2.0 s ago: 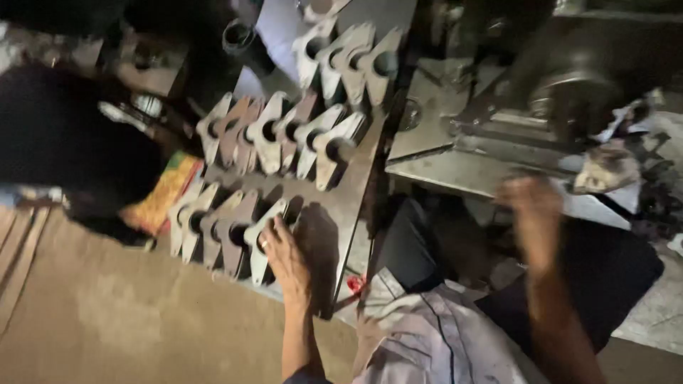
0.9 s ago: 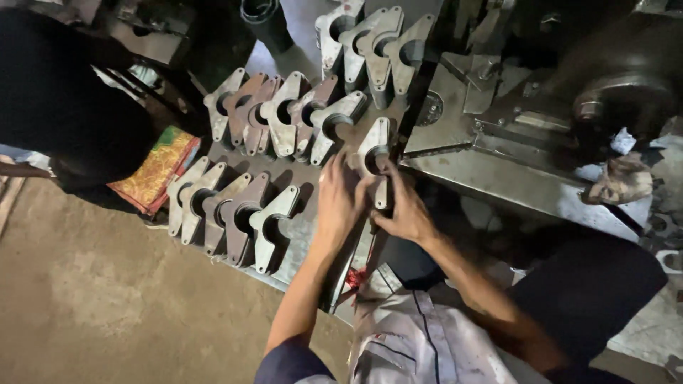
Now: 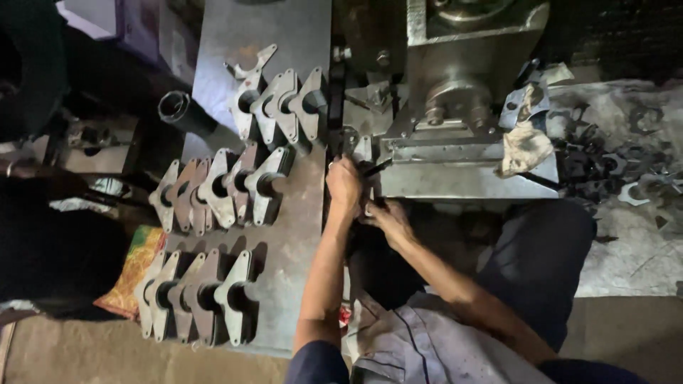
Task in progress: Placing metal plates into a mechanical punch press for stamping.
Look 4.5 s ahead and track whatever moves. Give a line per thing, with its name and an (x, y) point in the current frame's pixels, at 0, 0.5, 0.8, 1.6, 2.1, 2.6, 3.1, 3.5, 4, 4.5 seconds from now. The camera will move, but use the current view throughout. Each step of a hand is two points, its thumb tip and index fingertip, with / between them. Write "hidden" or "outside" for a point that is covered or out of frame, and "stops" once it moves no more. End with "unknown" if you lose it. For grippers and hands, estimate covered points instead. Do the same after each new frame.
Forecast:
stack of metal plates: (362, 171) (363, 163) (359, 152) stops
notched metal plate: hidden hidden hidden (419, 154) (420, 161) (419, 154) (433, 151) (429, 157) (462, 133) (464, 133)
left hand: (348, 158)/(349, 167) (362, 154)/(353, 142) (362, 157)/(342, 162) (417, 152)/(417, 168) (418, 207)/(418, 212) (417, 200)/(413, 196) (422, 172)/(423, 149) (418, 153)/(420, 149) (377, 166)/(372, 162) (349, 152)/(337, 166)
right hand: (369, 204)/(365, 202) (380, 195)/(371, 198) (403, 221)/(389, 224) (436, 176)/(428, 177) (439, 173)/(434, 173) (434, 168)/(428, 182) (464, 168)/(437, 182) (463, 183)/(465, 177) (448, 165)/(444, 159) (447, 162)/(443, 157)

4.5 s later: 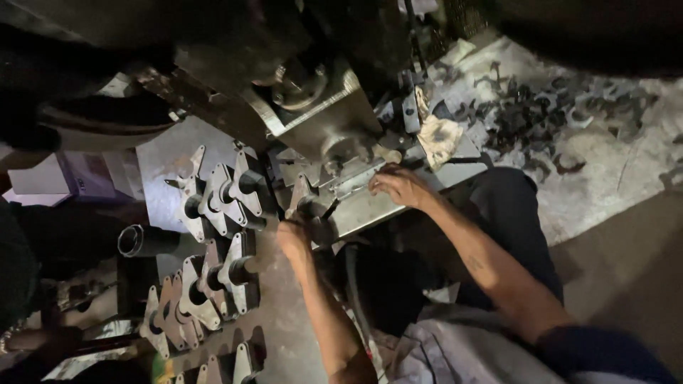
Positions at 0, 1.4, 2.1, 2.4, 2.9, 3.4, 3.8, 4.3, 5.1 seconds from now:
notched metal plate: (299, 203) (355, 190) (363, 187) (367, 190) (382, 161) (383, 157) (373, 160) (421, 143) hidden
notched metal plate: hidden hidden hidden hidden hidden (302, 200) (297, 206) (353, 195) (351, 191)
left hand: (300, 212)/(297, 228) (358, 199)/(363, 208) (347, 186)/(345, 186) (365, 201)/(369, 200) (372, 213)/(377, 212) (298, 222)/(294, 229) (288, 217)/(292, 228) (351, 196)/(353, 208) (357, 219)/(358, 223)
right hand: (379, 188)/(373, 186) (374, 198)/(376, 209) (395, 175)/(377, 171) (377, 203)/(376, 208) (381, 191)/(369, 187) (379, 190)/(373, 188) (373, 186)/(376, 158) (410, 156)/(405, 153) (370, 197)/(367, 201)

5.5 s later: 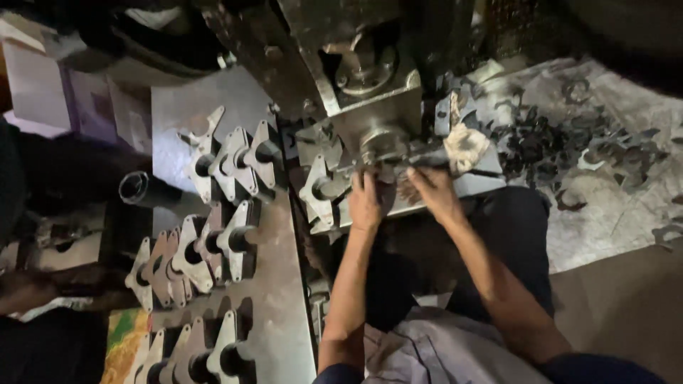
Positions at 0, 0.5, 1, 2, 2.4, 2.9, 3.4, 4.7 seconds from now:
notched metal plate: (382, 174) (389, 164) (403, 146) (424, 150) hidden hidden hidden hidden
notched metal plate: hidden hidden (313, 175) (369, 191) (369, 189) (369, 178) (367, 174) (371, 188)
left hand: (377, 185)/(369, 167) (385, 184)/(388, 179) (330, 197)/(326, 195) (364, 194)/(360, 195) (367, 193)/(366, 198) (364, 180)/(369, 193) (367, 209)/(368, 213) (355, 182)/(354, 180)
right hand: (410, 172)/(404, 175) (391, 194)/(383, 194) (392, 177)/(387, 177) (434, 155)/(433, 141) (408, 188)/(400, 192) (389, 195)/(385, 203) (381, 187)/(381, 202) (406, 190)/(396, 174)

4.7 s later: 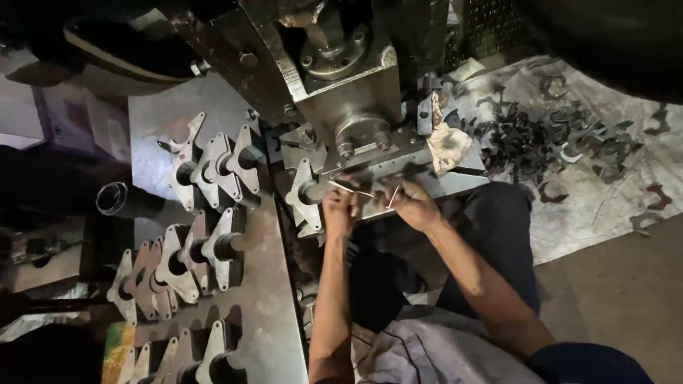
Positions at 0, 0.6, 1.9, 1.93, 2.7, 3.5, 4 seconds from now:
notched metal plate: (364, 192) (390, 156) hidden hidden hidden hidden hidden
notched metal plate: hidden (302, 183) (355, 188) (353, 186) (350, 178) (354, 192) (385, 161)
left hand: (348, 187)/(347, 184) (315, 200)/(313, 196) (348, 184)/(347, 195) (347, 182)/(347, 193) (370, 245)/(369, 236) (339, 188)/(341, 186) (337, 204)/(341, 200)
right hand: (399, 192)/(388, 177) (382, 187)/(378, 185) (391, 185)/(387, 184) (384, 191)/(380, 190) (367, 193)/(367, 204) (392, 181)/(373, 174) (379, 190)/(372, 184)

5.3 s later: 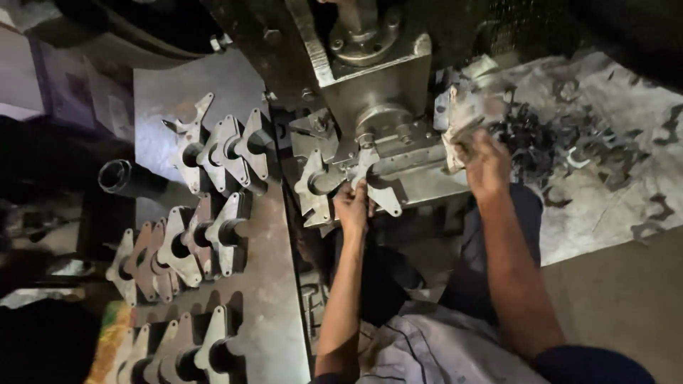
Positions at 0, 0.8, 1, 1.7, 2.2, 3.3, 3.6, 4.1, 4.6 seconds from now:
notched metal plate: (367, 181) (365, 168) (366, 164) (383, 166) (406, 144) hidden hidden hidden hidden
notched metal plate: hidden hidden hidden hidden (308, 167) (365, 168) (366, 168) (361, 164) (376, 165)
left hand: (361, 178)/(361, 189) (371, 207)/(371, 208) (377, 211)/(363, 200) (375, 176)/(378, 170) (308, 180)/(292, 185) (360, 167)/(359, 176) (362, 158)/(364, 169) (373, 220)/(369, 223) (363, 171)/(360, 162)
right hand: (464, 136)/(455, 132) (383, 177)/(379, 182) (412, 162)/(383, 184) (396, 185)/(390, 180) (395, 173)/(391, 169) (467, 153)/(453, 144) (384, 186)/(378, 187) (383, 176)/(380, 179) (409, 162)/(397, 156)

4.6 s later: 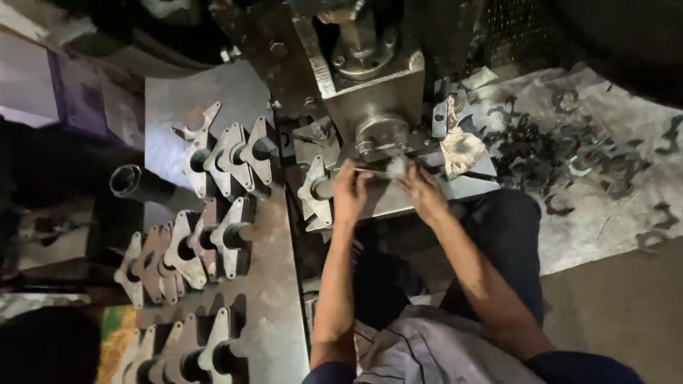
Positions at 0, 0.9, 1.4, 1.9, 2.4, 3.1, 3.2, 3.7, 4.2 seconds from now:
notched metal plate: (380, 172) (399, 154) (420, 142) hidden hidden hidden hidden hidden hidden
notched metal plate: hidden (312, 177) (307, 181) (373, 183) (373, 175) (379, 185) (379, 181) (375, 190) (403, 152)
left hand: (367, 178)/(365, 169) (296, 198)/(307, 204) (310, 194)/(303, 197) (369, 173)/(366, 182) (369, 168)/(367, 178) (381, 212)/(367, 201) (383, 207)/(368, 191) (365, 183)/(366, 178) (353, 205)/(356, 202)
right hand: (412, 168)/(400, 162) (390, 179)/(386, 168) (427, 156)/(424, 145) (392, 189)/(389, 198) (392, 186)/(393, 197) (398, 181)/(394, 191) (407, 178)/(400, 192) (417, 197)/(416, 190) (394, 186)/(390, 182)

